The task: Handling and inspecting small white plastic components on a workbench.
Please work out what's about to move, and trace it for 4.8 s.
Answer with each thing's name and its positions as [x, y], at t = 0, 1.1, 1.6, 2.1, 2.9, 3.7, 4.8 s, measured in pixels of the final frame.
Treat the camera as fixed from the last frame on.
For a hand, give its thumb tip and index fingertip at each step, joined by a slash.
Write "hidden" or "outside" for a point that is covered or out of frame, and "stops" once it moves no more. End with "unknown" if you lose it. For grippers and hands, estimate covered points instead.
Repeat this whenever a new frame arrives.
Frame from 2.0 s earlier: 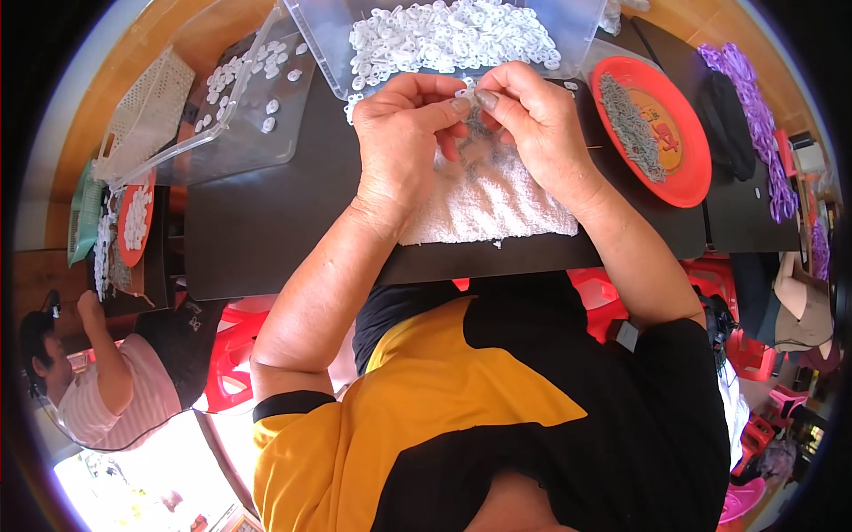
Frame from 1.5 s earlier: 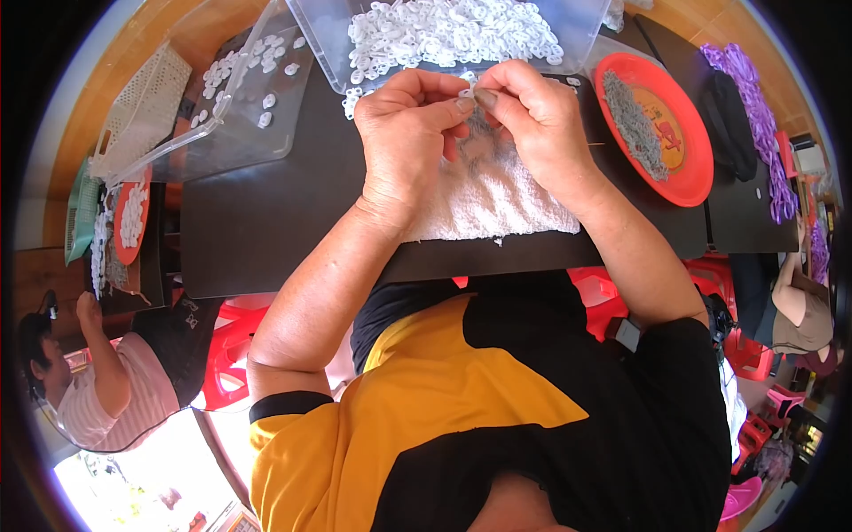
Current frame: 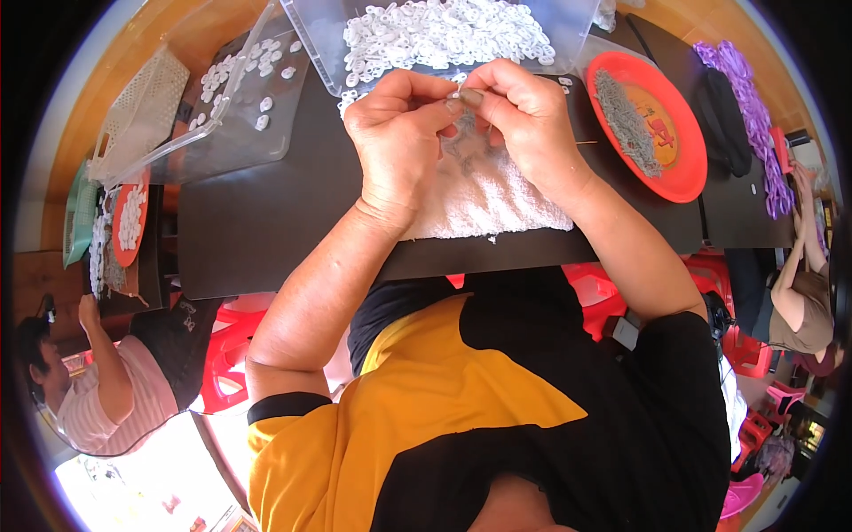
small white plastic component: [455, 96] [459, 89] [461, 84] [459, 94] [485, 102] [492, 110] [465, 87]
left hand: [456, 98]/[452, 90] [457, 89]/[455, 95] [456, 88]/[456, 93] [457, 98]/[460, 103] [479, 112]/[479, 114] [490, 113]/[489, 117] [462, 90]/[463, 92]
right hand: [473, 97]/[469, 95] [471, 95]/[468, 97] [489, 89]/[484, 80] [491, 75]/[491, 80] [416, 49]/[410, 43] [418, 59]/[409, 57] [528, 107]/[519, 96]

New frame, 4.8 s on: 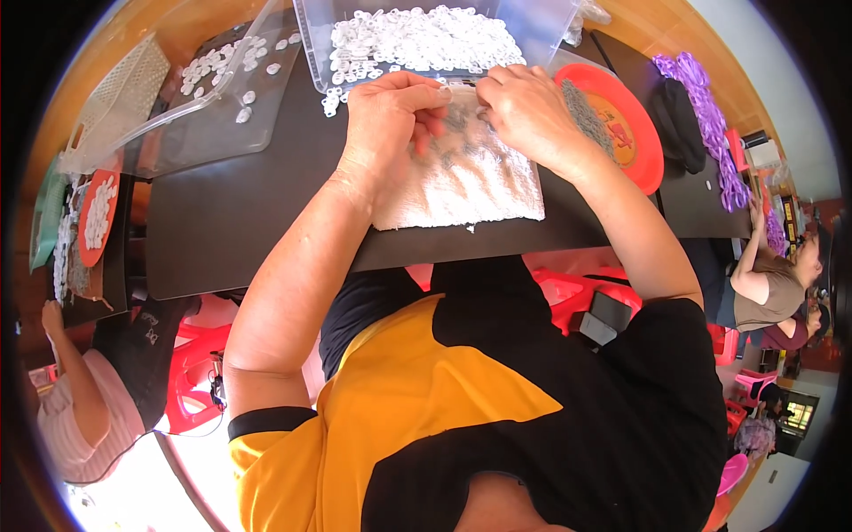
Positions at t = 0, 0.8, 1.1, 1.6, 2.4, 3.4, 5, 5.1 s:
small white plastic component: [445, 89] [430, 80] [428, 81] [435, 86] [451, 97] [446, 109] [379, 133] [379, 133]
small white plastic component: hidden [453, 77] [445, 78] [441, 79] [455, 89] [451, 105] hidden hidden
left hand: [442, 91]/[442, 94] [427, 84]/[426, 86] [426, 84]/[424, 87] [434, 87]/[433, 90] [464, 108]/[452, 81] [477, 121]/[452, 104] [392, 105]/[391, 102] [391, 103]/[388, 102]
right hand: [497, 112]/[489, 102] [461, 73]/[455, 79] [457, 79]/[451, 83] [450, 81]/[446, 87] [467, 81]/[465, 104] [466, 93]/[463, 121] [460, 90]/[460, 85] [459, 89]/[458, 84]

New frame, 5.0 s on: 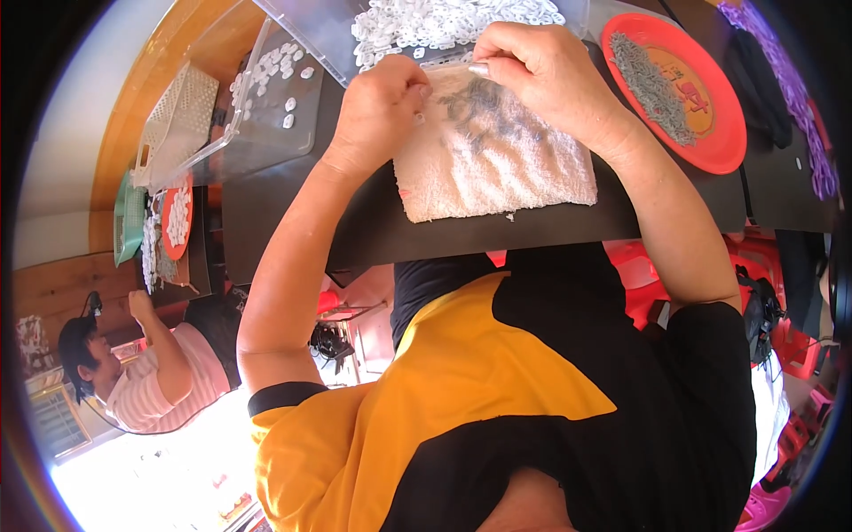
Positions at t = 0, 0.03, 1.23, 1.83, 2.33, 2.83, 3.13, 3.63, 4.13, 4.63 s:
small white plastic component: [418, 118] [418, 118] hidden [458, 67] [458, 66] [458, 65] [448, 65] [449, 67] [446, 70] [452, 79]
left hand: [425, 88]/[424, 84] [421, 87]/[420, 85] [426, 94]/[422, 93] [461, 68]/[460, 65] [459, 76]/[461, 70] [461, 68]/[464, 66] [450, 66]/[454, 64] [447, 71]/[450, 67] [444, 74]/[444, 70] [452, 83]/[452, 78]
right hand: [484, 63]/[483, 58] [483, 63]/[480, 57] [481, 67]/[472, 64] [481, 64]/[474, 64] [481, 54]/[477, 47] [476, 59]/[470, 56] [474, 60]/[470, 57] [474, 63]/[471, 60] [482, 73]/[466, 66] [484, 79]/[471, 70]

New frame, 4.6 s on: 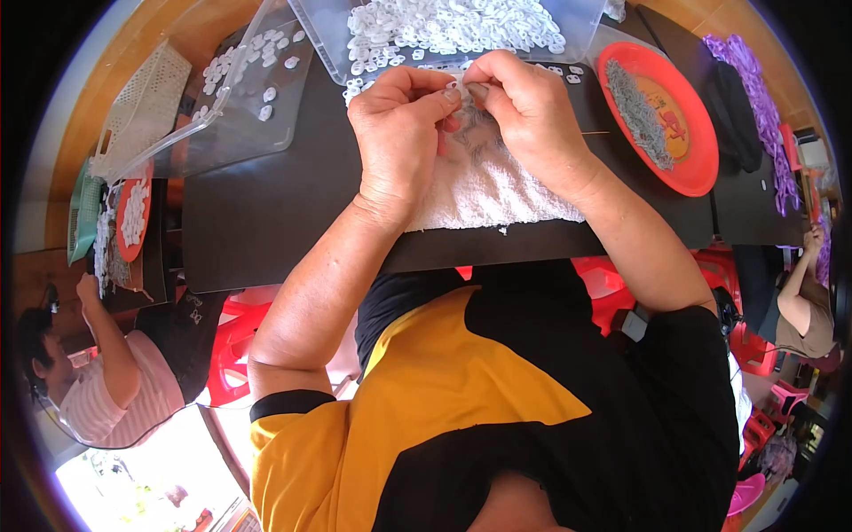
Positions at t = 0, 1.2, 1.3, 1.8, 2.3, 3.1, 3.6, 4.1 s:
right hand: [484, 91]/[474, 80] [489, 94]/[473, 88] [487, 96]/[471, 89] [481, 97]/[468, 88] [481, 94]/[474, 85] [469, 83]/[473, 92] [465, 85]/[483, 99] [478, 68]/[481, 78]

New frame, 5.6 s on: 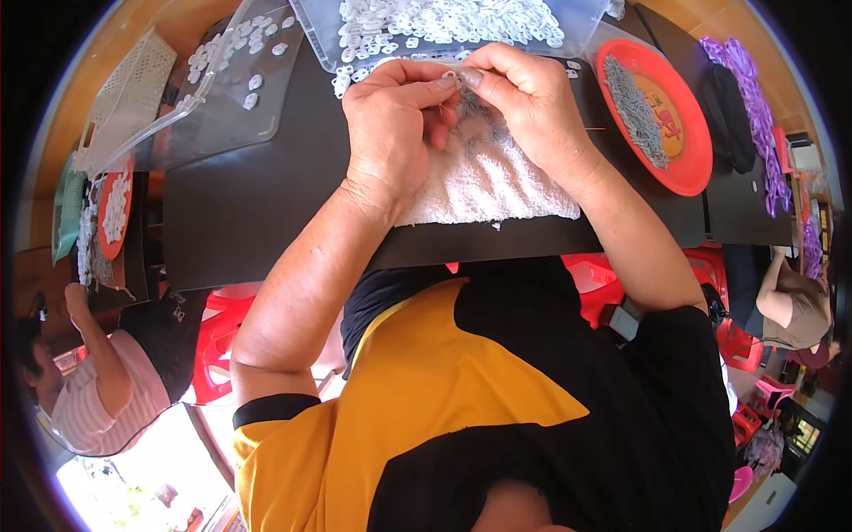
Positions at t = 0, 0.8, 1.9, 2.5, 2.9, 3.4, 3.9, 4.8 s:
right hand: [475, 80]/[469, 74] [476, 77]/[471, 68] [475, 83]/[467, 79] [482, 79]/[472, 72] [484, 78]/[473, 69] [479, 90]/[472, 78] [485, 90]/[472, 82] [481, 99]/[473, 87]

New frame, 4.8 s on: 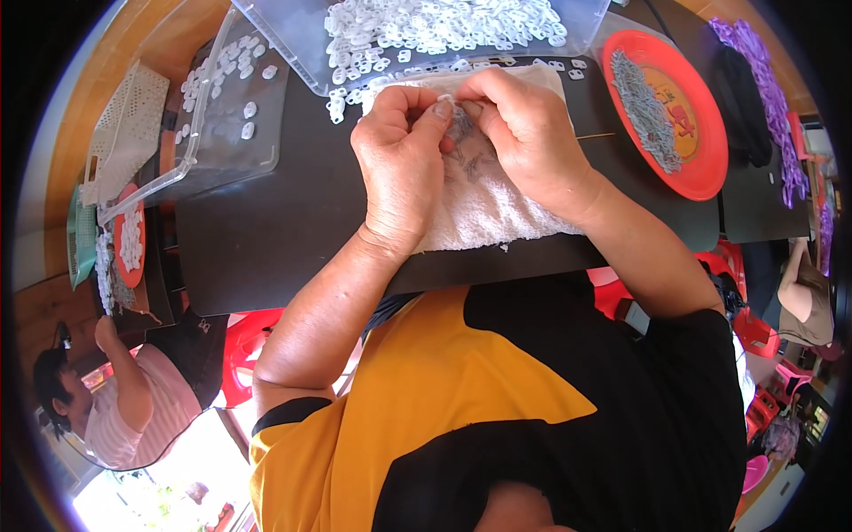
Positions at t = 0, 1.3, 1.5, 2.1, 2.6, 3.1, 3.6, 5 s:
small white plastic component: [446, 100] [447, 104] [447, 105] [447, 106] [436, 88] [429, 75] [426, 70] hidden
small grey metal springs: hidden hidden hidden hidden [473, 96] [436, 107] [428, 111] hidden
left hand: [446, 104]/[443, 109] [447, 109]/[445, 113] [447, 109]/[445, 113] [450, 110]/[449, 112] [432, 93]/[434, 97] [416, 75]/[429, 76] [412, 73]/[423, 74] [438, 73]/[451, 76]
right hand: [481, 112]/[471, 101] [483, 111]/[469, 100] [484, 111]/[467, 102] [469, 119]/[468, 112] [485, 91]/[472, 73] [465, 101]/[473, 82] [456, 104]/[464, 80] [488, 64]/[477, 57]

